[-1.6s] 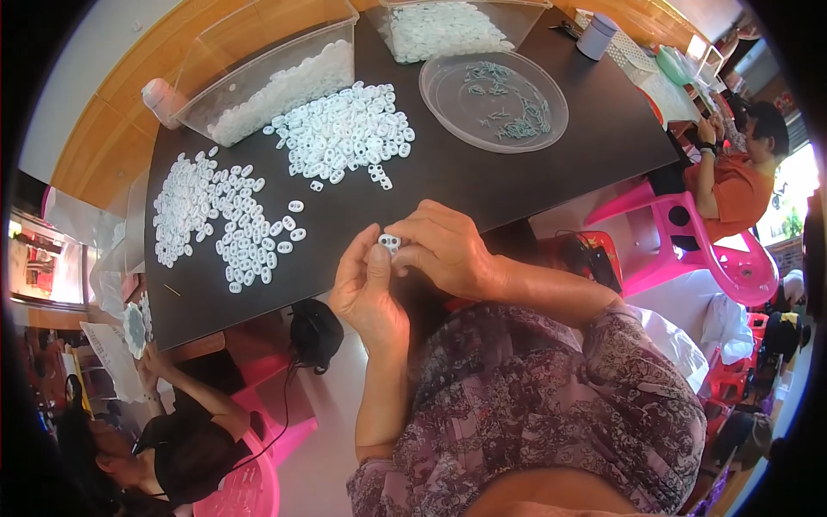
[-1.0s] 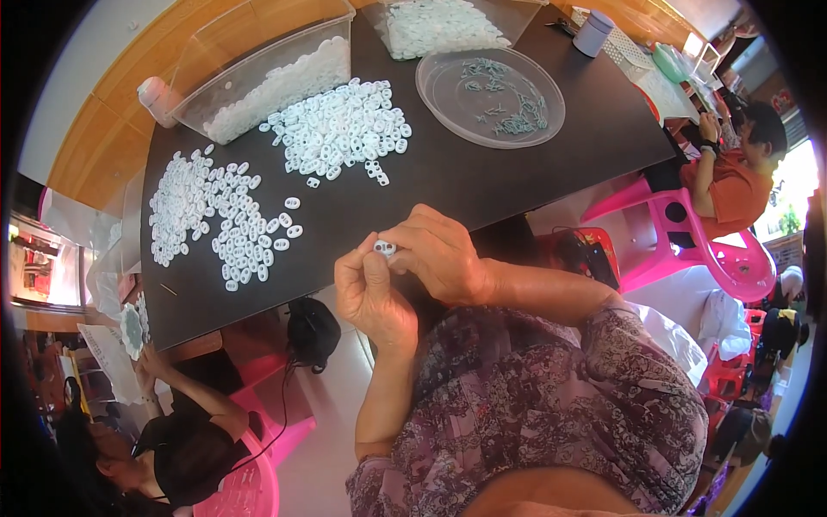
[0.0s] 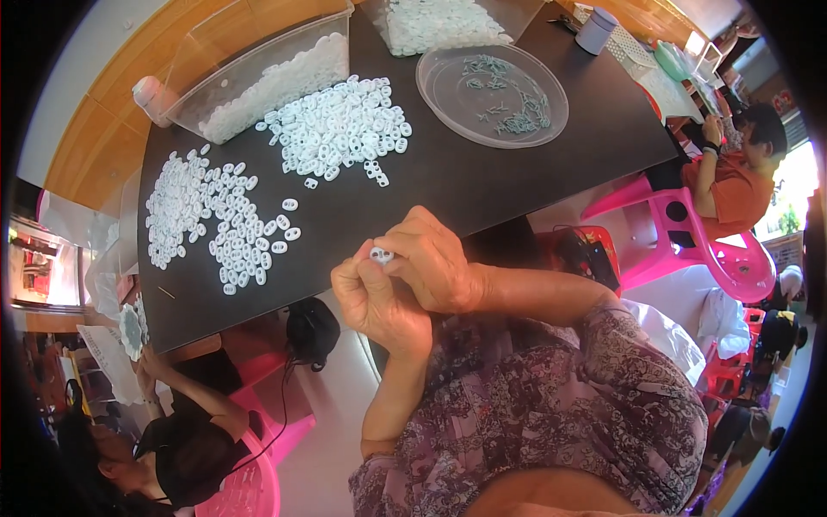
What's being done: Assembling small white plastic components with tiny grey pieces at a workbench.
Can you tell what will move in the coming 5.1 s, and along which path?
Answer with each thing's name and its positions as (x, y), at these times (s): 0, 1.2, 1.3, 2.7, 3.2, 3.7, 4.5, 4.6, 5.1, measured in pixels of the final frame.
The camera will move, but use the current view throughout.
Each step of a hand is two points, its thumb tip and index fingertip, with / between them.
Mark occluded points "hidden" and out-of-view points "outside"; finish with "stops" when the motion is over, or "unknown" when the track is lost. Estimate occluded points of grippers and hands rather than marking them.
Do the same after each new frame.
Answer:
white two-hole plastic assembly: (381, 255) (401, 215) (407, 202) hidden hidden hidden hidden hidden hidden
white oval plastic base piece: (310, 184) (310, 184) (310, 184) hidden hidden hidden (360, 229) (366, 230) (365, 242)
left hand: (367, 269)/(376, 253) (361, 231)/(356, 211) (350, 224)/(347, 204) (355, 235)/(363, 210) (357, 219)/(358, 204) (356, 222)/(351, 209) (356, 227)/(355, 224) (355, 227)/(355, 225) (365, 242)/(366, 233)
right hand: (394, 256)/(388, 242) (410, 216)/(407, 205) (417, 200)/(414, 190) (488, 115)/(485, 115) (483, 118)/(487, 116) (491, 104)/(486, 99) (390, 218)/(384, 209) (387, 224)/(382, 214) (373, 230)/(369, 222)

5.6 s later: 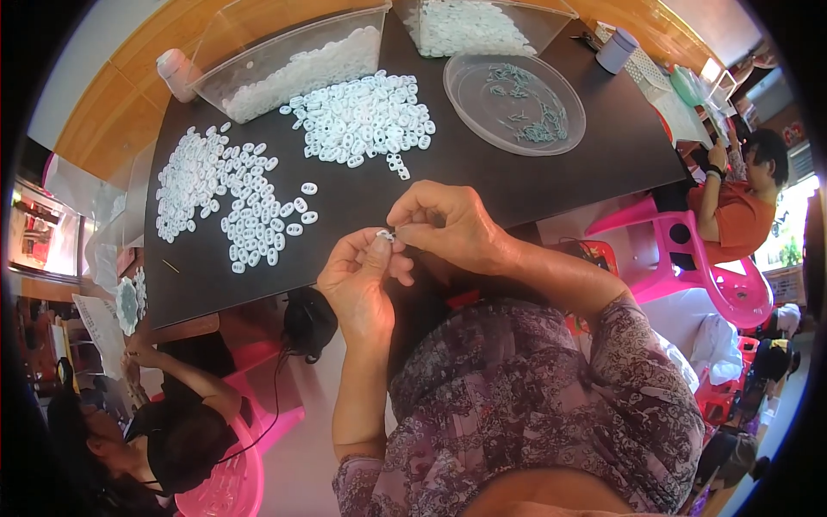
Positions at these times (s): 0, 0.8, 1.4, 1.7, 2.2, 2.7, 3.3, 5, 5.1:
white oval plastic base piece: (385, 235) (384, 233) (379, 225) (353, 216) (352, 219) (352, 218) (357, 221) (369, 234) (372, 235)
tiny grey pin: (392, 234) (390, 233) (370, 219) (360, 212) (361, 215) (359, 214) (364, 215) (374, 227) (375, 228)
white oval two-hole plastic cover: hidden hidden hidden hidden (359, 174) (362, 184) (379, 194) (375, 215) (375, 216)
left hand: (381, 235)/(383, 233) (383, 235)/(388, 232) (380, 228)/(384, 225) (351, 217)/(355, 216) (350, 222)/(352, 218) (349, 220)/(351, 216) (357, 225)/(354, 212) (370, 236)/(367, 227) (371, 235)/(369, 228)
right hand: (403, 234)/(399, 224) (400, 234)/(397, 227) (393, 220)/(393, 219) (378, 169)/(373, 165) (382, 170)/(371, 170) (373, 185)/(367, 177) (384, 201)/(376, 189) (383, 212)/(377, 208) (383, 213)/(378, 210)

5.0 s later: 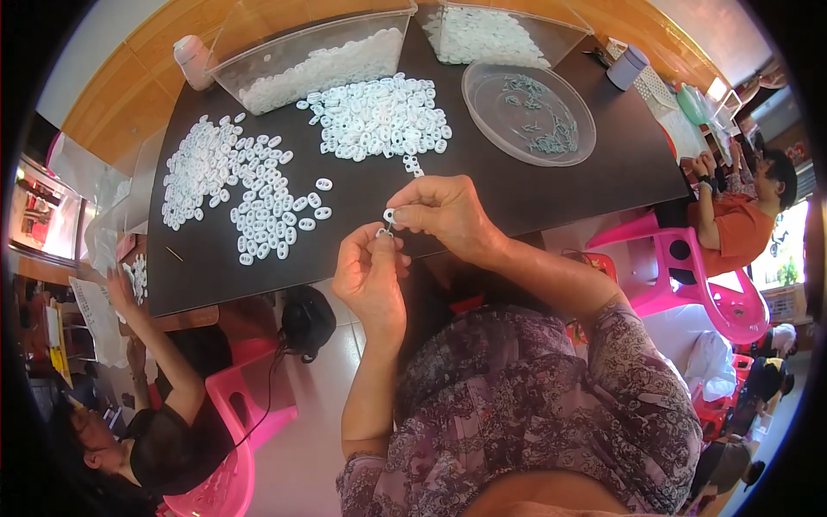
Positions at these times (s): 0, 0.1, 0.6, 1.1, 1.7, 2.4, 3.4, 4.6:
white oval plastic base piece: (384, 233) (386, 234) (387, 231) (394, 227) (403, 229) (407, 229) (413, 233) (416, 247)
white oval two-hole plastic cover: (390, 215) (390, 216) (389, 223) (395, 223) (403, 226) (409, 228) (413, 230) (416, 246)
left hand: (384, 234)/(382, 226) (385, 234)/(383, 227) (389, 230)/(382, 219) (392, 229)/(388, 215) (403, 231)/(395, 215) (401, 230)/(400, 219) (405, 235)/(402, 219) (404, 253)/(404, 242)
right hand: (398, 212)/(392, 207) (398, 212)/(393, 209) (400, 223)/(393, 221) (411, 218)/(398, 214) (418, 225)/(407, 219) (418, 245)/(419, 235) (425, 241)/(421, 221) (426, 252)/(424, 235)

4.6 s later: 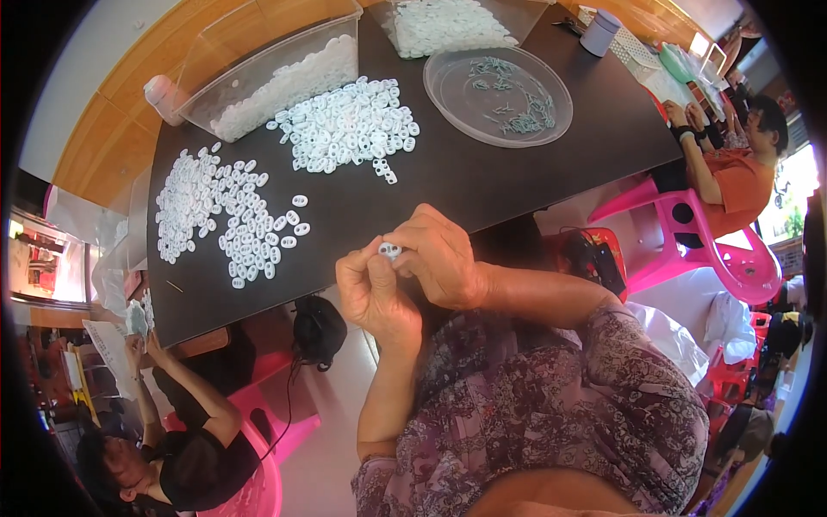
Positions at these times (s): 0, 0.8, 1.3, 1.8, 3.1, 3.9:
white oval plastic base piece: (389, 251) (398, 213) hidden hidden hidden hidden
white oval two-hole plastic cover: (389, 249) (398, 213) hidden hidden hidden hidden
white oval plastic base piece: (384, 171) (384, 171) (384, 171) (378, 183) (391, 205) hidden
left hand: (377, 259)/(378, 247) (387, 234)/(383, 217) (369, 196)/(367, 180) (373, 187)/(371, 183) (387, 212)/(384, 200) (387, 215)/(382, 204)
right hand: (402, 254)/(394, 238) (411, 213)/(406, 202) outside (428, 98)/(424, 93) (401, 192)/(400, 192) (425, 149)/(419, 145)

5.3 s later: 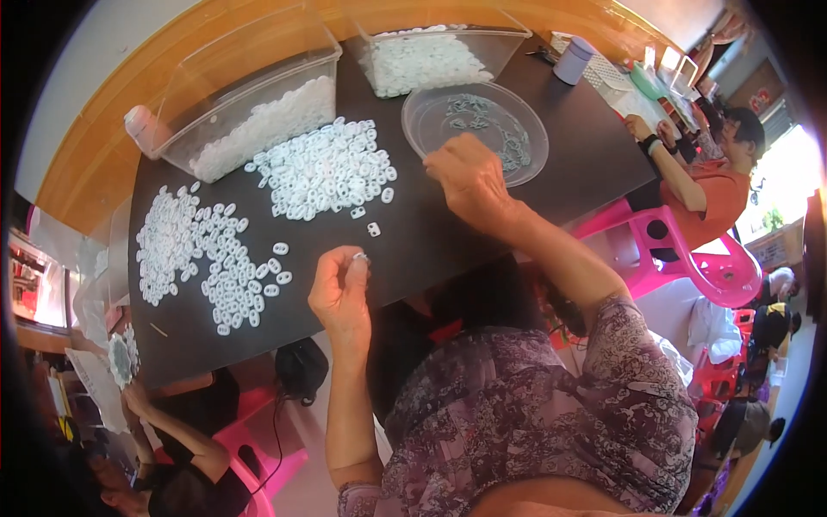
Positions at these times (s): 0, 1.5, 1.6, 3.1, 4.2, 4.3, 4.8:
white oval plastic base piece: (360, 258) (366, 268) (366, 269) (363, 280) (354, 271) stops
left hand: (361, 257)/(360, 253) (367, 270)/(366, 263) (367, 271)/(366, 264) (364, 279)/(364, 276) (352, 271)/(353, 267) stops
right hand: (437, 170)/(435, 166) (384, 270)/(377, 260) (384, 271)/(377, 261) (377, 274)/(377, 268) (406, 195)/(392, 194) (403, 201)/(397, 200) (404, 206)/(399, 196)

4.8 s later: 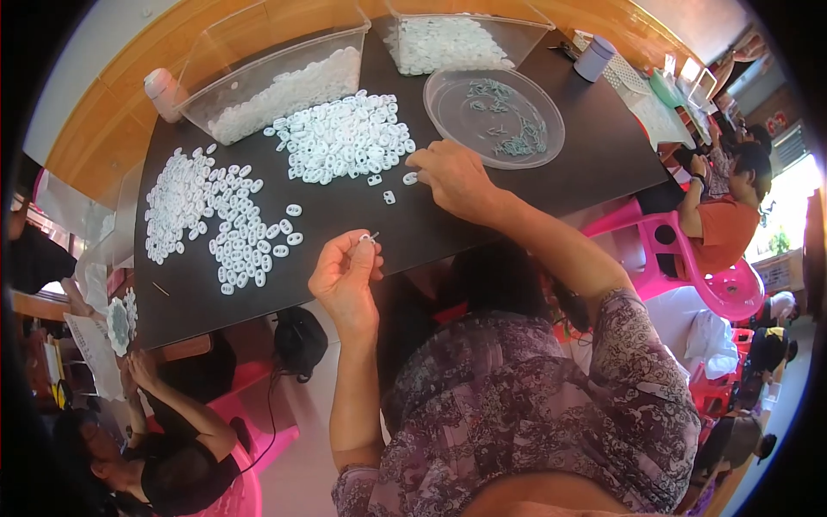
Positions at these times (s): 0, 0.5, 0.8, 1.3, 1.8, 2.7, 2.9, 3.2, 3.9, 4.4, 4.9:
white oval plastic base piece: (366, 239) (368, 237) (367, 235) (380, 243) (383, 246) (393, 244) (399, 243) (422, 245) (446, 269) (456, 285) (470, 311)
white oval two-hole plastic cover: (411, 178) (412, 184) (396, 207) (389, 228) (390, 229) (396, 240) (401, 241) (426, 243) (453, 268) (464, 284) (478, 313)
left hand: (365, 238)/(366, 233) (368, 239)/(366, 233) (365, 237)/(364, 229) (379, 243)/(378, 239) (381, 245)/(380, 241) (397, 244)/(388, 231) (397, 245)/(390, 232) (413, 247)/(410, 233) (433, 274)/(425, 254) (441, 292)/(433, 271) (460, 326)/(449, 299)
right hand: (421, 179)/(417, 169) (416, 187)/(417, 177) (403, 209)/(397, 200) (399, 226)/(391, 220) (399, 229)/(394, 222) (404, 244)/(396, 234) (413, 252)/(402, 236) (434, 255)/(426, 233) (456, 277)/(461, 257) (463, 295)/(477, 269) (466, 320)/(490, 296)

